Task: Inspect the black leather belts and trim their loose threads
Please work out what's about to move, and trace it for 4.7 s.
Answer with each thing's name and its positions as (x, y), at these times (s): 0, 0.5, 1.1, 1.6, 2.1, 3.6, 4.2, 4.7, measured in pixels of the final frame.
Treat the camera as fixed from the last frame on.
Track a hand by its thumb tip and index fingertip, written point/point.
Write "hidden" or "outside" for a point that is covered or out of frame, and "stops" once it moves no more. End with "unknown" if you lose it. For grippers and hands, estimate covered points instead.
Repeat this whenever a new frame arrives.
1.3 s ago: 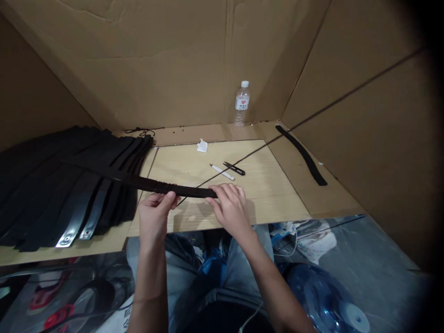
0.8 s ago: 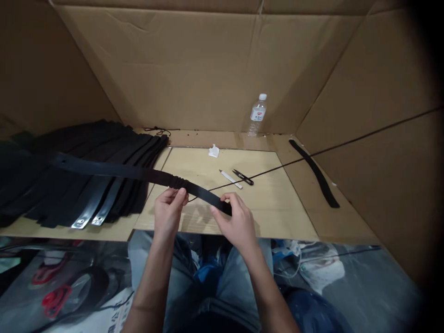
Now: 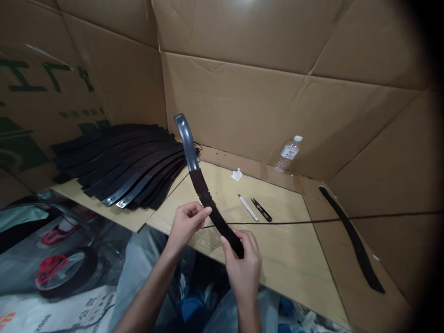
curved black belt strip: (201, 188) (202, 188) (202, 200) (199, 189) (196, 193) (200, 195) (203, 194) (176, 192)
long black cord: (323, 220) (319, 216) (322, 225) (324, 237) (326, 229) (327, 219) (326, 221) (326, 223)
left hand: (212, 208)/(202, 221) (214, 212)/(211, 225) (221, 220)/(211, 227) (217, 219)/(212, 225) (218, 220)/(214, 219) (220, 220)/(215, 224) (219, 219)/(213, 228) (222, 227)/(222, 220)
right hand: (227, 237)/(230, 234) (227, 242)/(227, 247) (232, 237)/(235, 231) (229, 241)/(232, 236) (229, 241)/(233, 239) (231, 240)/(235, 245) (231, 238)/(237, 232) (225, 239)/(229, 230)

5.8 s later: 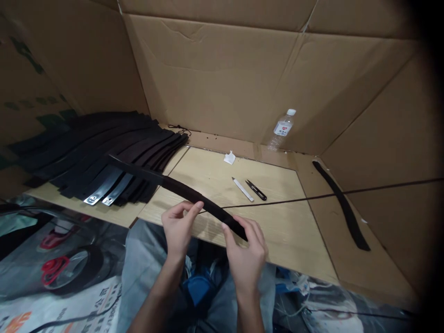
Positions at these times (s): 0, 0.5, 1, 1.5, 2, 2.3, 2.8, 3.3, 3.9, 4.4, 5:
curved black belt strip: (179, 189) (184, 179) (178, 183) (177, 181) (177, 177) (177, 183) (173, 180) (180, 179) (169, 181) (179, 184) (181, 185)
long black cord: (319, 197) (321, 193) (318, 201) (313, 177) (316, 191) (318, 202) (314, 181) (318, 198) (317, 187) (314, 190) (316, 199)
left hand: (201, 203)/(197, 214) (198, 204)/(202, 204) (209, 206)/(200, 211) (197, 201)/(191, 210) (198, 204)/(199, 203) (203, 204)/(194, 212) (196, 203)/(195, 213) (202, 206)/(206, 203) (203, 204)/(197, 214) stops
right hand: (228, 225)/(232, 218) (218, 227)/(222, 215) (229, 225)/(231, 229) (217, 226)/(223, 225) (217, 227)/(220, 220) (222, 225)/(227, 228) (220, 225)/(224, 224) (221, 224)/(222, 216) (221, 224)/(227, 214) (225, 225)/(229, 229) (226, 224)/(226, 223)

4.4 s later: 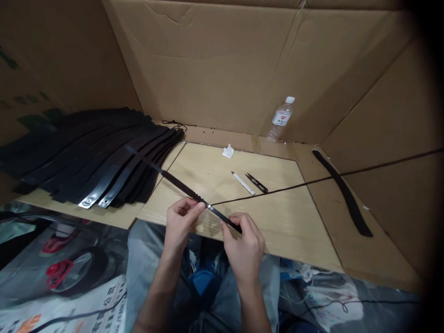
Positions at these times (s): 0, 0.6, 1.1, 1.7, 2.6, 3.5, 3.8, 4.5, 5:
curved black belt strip: (177, 182) (178, 183) (183, 174) (156, 181) (175, 173) (179, 177) (184, 177) (150, 181) (138, 195)
long black cord: (319, 180) (321, 189) (319, 168) (319, 185) (324, 179) (323, 183) (323, 179) (323, 185) (317, 172)
left hand: (205, 203)/(199, 210) (205, 204)/(200, 211) (197, 201)/(194, 213) (198, 207)/(193, 207) (206, 204)/(195, 215) (208, 207)/(201, 211) (208, 206)/(201, 214) (203, 212)/(206, 199) (192, 213)/(190, 203)
right hand: (227, 221)/(231, 225) (228, 220)/(228, 219) (221, 223)/(227, 218) (219, 225)/(220, 220) (225, 219)/(228, 219) (223, 218)/(226, 218) (224, 218)/(226, 208) (219, 221)/(222, 212) (220, 226)/(222, 216)

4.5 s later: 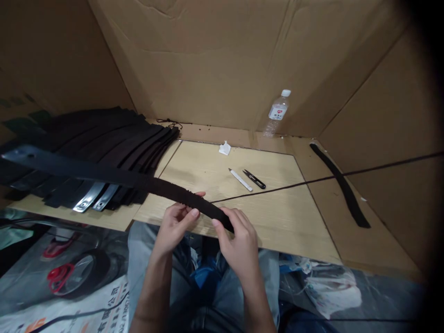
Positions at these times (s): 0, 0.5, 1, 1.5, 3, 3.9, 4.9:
curved black belt strip: (142, 182) (131, 198) (137, 189) (163, 184) (147, 184) (154, 175) (139, 170)
long black cord: (319, 179) (312, 166) (314, 167) (342, 199) (326, 221) (328, 184) (321, 187)
left hand: (199, 211)/(202, 198) (188, 213)/(186, 202) (189, 208)/(187, 207) (197, 206)/(195, 211) (174, 199)/(171, 210) (186, 199)/(188, 199) (170, 197)/(162, 215)
right hand: (216, 220)/(219, 210) (217, 225)/(218, 215) (218, 223)/(218, 214) (383, 208)/(311, 174) (217, 218)/(213, 235) (214, 212)/(217, 196) (213, 218)/(215, 213)

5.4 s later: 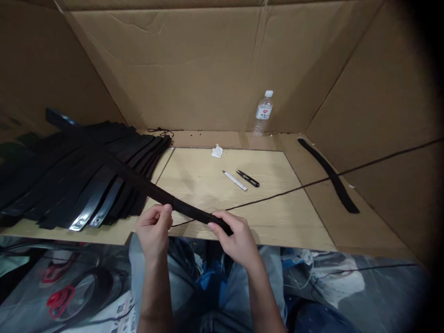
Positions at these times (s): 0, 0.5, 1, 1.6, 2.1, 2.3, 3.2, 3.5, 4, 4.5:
curved black belt strip: (135, 179) (142, 193) (151, 186) (131, 194) (143, 193) (148, 186) (145, 183) (158, 179) (135, 198) (143, 197)
long black cord: (305, 185) (307, 150) (311, 188) (311, 167) (312, 188) (314, 172) (311, 164) (314, 164) (315, 166) (311, 166)
left hand: (168, 204)/(167, 218) (179, 204)/(176, 216) (174, 204)/(180, 205) (178, 205)/(179, 210) (182, 209)/(177, 216) (181, 208)/(181, 209) (183, 204)/(180, 219) (190, 205)/(191, 212) (194, 207)/(193, 209) (177, 207)/(173, 218)
right hand: (212, 223)/(210, 219) (216, 213)/(219, 210) (208, 223)/(210, 214) (214, 220)/(214, 216) (213, 221)/(216, 219) (213, 220)/(214, 214) (211, 219)/(213, 215) (212, 215)/(213, 206) (218, 214)/(218, 208) (212, 220)/(214, 220)

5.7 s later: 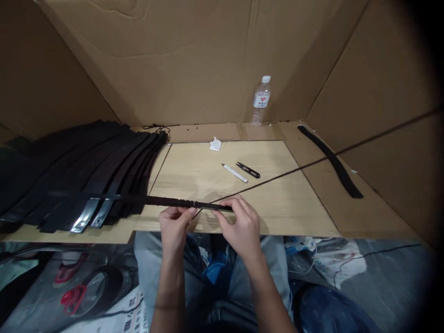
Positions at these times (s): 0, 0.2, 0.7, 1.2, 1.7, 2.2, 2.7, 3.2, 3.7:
curved black belt strip: (146, 200) (155, 185) (155, 169) (138, 189) (145, 177) (132, 186) (131, 192) (143, 194) (153, 180)
long black cord: (312, 164) (317, 154) (315, 151) (313, 155) (315, 153) (314, 159) (308, 145) (311, 147) (312, 153)
left hand: (195, 206)/(188, 218) (199, 205)/(194, 212) (195, 205)/(191, 212) (191, 206)/(186, 217) (189, 207)/(189, 206) (192, 205)/(189, 200) (186, 207)/(183, 208) (190, 203)/(187, 209) (191, 206)/(187, 214)
right hand: (217, 208)/(222, 207) (224, 210)/(223, 213) (211, 213)/(215, 212) (211, 213)/(217, 212) (211, 211)/(214, 201) (212, 213)/(215, 208) (208, 212)/(216, 209) (216, 208)/(219, 208) (215, 213)/(218, 211)

